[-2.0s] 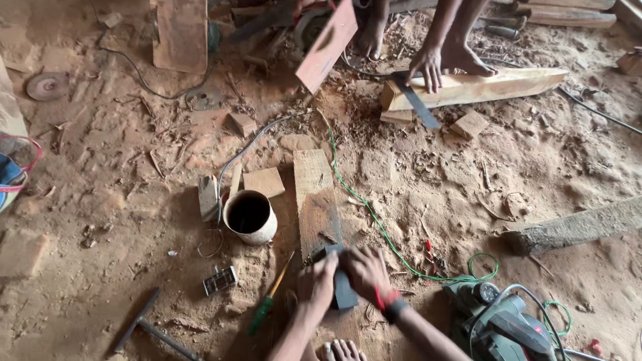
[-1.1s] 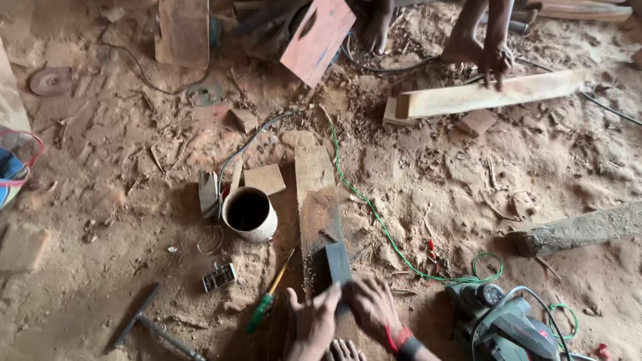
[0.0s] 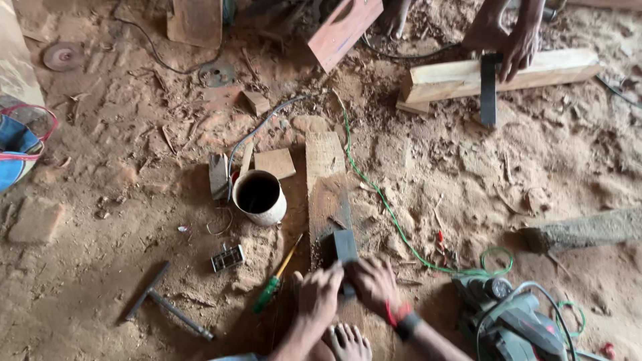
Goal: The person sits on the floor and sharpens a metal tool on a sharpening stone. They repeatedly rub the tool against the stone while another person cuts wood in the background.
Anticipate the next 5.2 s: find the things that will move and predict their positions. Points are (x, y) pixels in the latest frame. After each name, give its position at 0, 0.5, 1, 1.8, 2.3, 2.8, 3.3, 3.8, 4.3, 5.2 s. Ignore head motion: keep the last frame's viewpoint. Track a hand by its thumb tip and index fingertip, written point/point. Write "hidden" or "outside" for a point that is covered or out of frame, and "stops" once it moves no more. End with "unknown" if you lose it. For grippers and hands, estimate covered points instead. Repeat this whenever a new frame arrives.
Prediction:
flat metal planer blade: (339, 267) (344, 272) (344, 273) (342, 244) (343, 240) (343, 234) (340, 234) (337, 235) (341, 244) (340, 241)
left hand: (341, 268)/(336, 271) (338, 268)/(337, 285) (337, 270)/(342, 263) (338, 243)/(342, 266) (338, 245)/(345, 249) (340, 237)/(345, 259) (337, 236)/(339, 247) (335, 233)/(339, 238) (336, 243)/(341, 249) (341, 239)/(344, 243)
right hand: (353, 275)/(345, 268) (357, 284)/(351, 274) (356, 282)/(350, 275) (357, 258)/(350, 250) (357, 258)/(353, 251) (360, 251)/(354, 245) (356, 250)/(349, 242) (349, 246)/(346, 240) (353, 254)/(348, 247) (354, 253)/(353, 246)

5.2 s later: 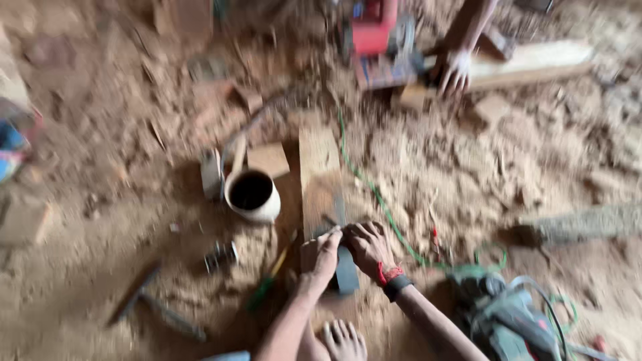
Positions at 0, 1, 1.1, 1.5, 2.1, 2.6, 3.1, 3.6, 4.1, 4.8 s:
flat metal planer blade: (335, 233) (333, 230) (336, 233) (336, 233) (336, 229) (337, 225) (336, 233) (338, 230) (337, 235) (341, 262)
left hand: (336, 231)/(339, 235) (337, 232)/(340, 231) (333, 232)/(336, 231) (337, 233)/(339, 234) (336, 227)/(338, 230) (335, 220)/(337, 224) (334, 227)/(337, 229) (338, 224)/(339, 234) (334, 230)/(338, 233) (333, 261)/(342, 264)
right hand: (349, 244)/(347, 238) (349, 246)/(344, 240) (349, 241)/(344, 238) (349, 245)/(346, 241) (351, 239)/(346, 234) (347, 233)/(345, 225) (347, 243)/(343, 239) (348, 242)/(344, 236) (352, 247)/(346, 239) (352, 278)/(349, 268)

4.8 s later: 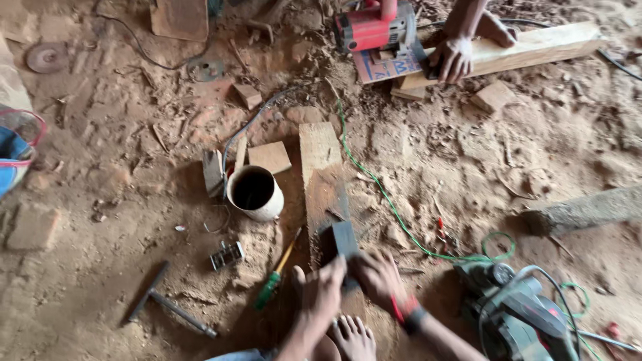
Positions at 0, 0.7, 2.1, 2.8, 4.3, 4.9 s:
flat metal planer blade: (343, 261) (342, 255) (341, 263) (344, 251) (348, 266) (346, 239)
left hand: (335, 260)/(345, 262) (335, 252)/(343, 253) (340, 269)/(339, 264) (341, 252)/(347, 256) (337, 266)/(345, 271) (341, 238)/(348, 241)
right hand: (355, 276)/(351, 266) (357, 266)/(349, 258) (359, 281)/(351, 269) (360, 264)/(352, 255) (369, 283)/(362, 269) (361, 257)/(356, 246)

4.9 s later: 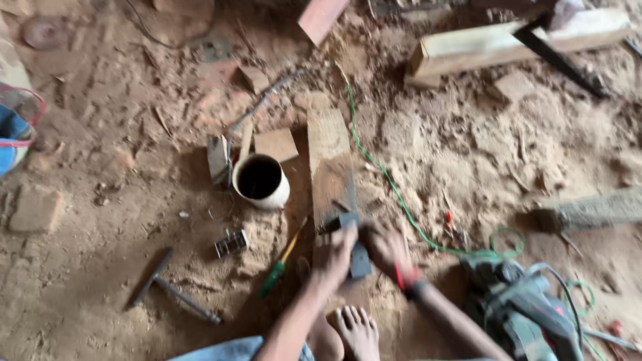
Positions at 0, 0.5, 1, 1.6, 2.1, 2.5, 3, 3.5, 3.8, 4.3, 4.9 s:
flat metal planer blade: (352, 230) (355, 235) (353, 244) (353, 223) (350, 244) (345, 237) (347, 221) (347, 218) (345, 268) (345, 266) (347, 233)
left hand: (348, 229)/(354, 232) (344, 232)/(356, 235) (349, 244)/(356, 254) (351, 226)/(358, 225) (332, 245)/(338, 237) (348, 243)/(351, 232) (337, 225)/(343, 229) (348, 214)/(350, 219) (347, 264)/(354, 257) (350, 265)/(353, 261) (343, 230)/(342, 242)
right hand: (366, 248)/(362, 237) (368, 252)/(364, 241) (367, 254)/(363, 247) (369, 246)/(364, 239) (366, 254)/(362, 240) (360, 248)/(357, 238) (356, 233)/(354, 225) (361, 229)/(358, 221) (364, 277)/(356, 266) (362, 277)/(357, 269) (362, 247)/(358, 236)

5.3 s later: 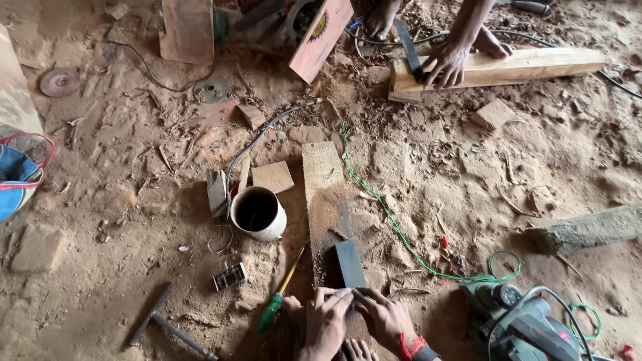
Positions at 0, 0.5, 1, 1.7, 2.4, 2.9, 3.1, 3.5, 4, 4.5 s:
flat metal planer blade: (344, 293) (343, 297) (345, 297) (344, 246) (345, 283) (345, 278) (343, 265) (345, 294) (346, 287) (346, 286)
left hand: (347, 290)/(351, 289) (346, 295)/(350, 292) (350, 293)/(352, 291) (344, 249)/(343, 255) (347, 282)/(350, 282) (347, 283)/(350, 281) (346, 271)/(347, 269) (348, 291)/(351, 288) stops
right hand: (364, 305)/(356, 294) (362, 310)/(354, 297) (362, 305)/(355, 295) (359, 258)/(352, 252) (361, 300)/(355, 294) (360, 293)/(355, 283) (361, 280)/(354, 275) (364, 305)/(354, 294) (360, 298)/(354, 287) (366, 302)/(356, 285)

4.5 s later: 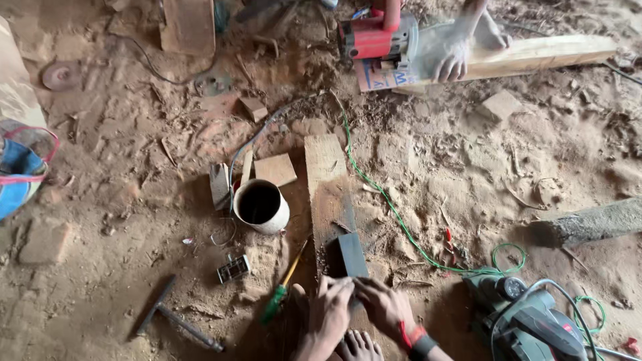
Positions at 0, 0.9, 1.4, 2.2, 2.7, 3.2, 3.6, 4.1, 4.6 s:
flat metal planer blade: (346, 283) (347, 270) (348, 273) (344, 259) (349, 270) (347, 274) (345, 250) stops
left hand: (348, 287)/(352, 282) (337, 273)/(344, 280) (347, 269)/(348, 270) (345, 263)/(346, 267) (348, 272)/(350, 277) (348, 275)/(350, 279) (343, 250)/(346, 255) (344, 256)/(348, 264) (347, 256)/(345, 260)
right hand: (365, 299)/(356, 282) (362, 281)/(351, 278) (359, 279)/(353, 273) (356, 274)/(353, 264) (359, 283)/(353, 272) (358, 288)/(355, 270) (356, 262)/(350, 254) stops

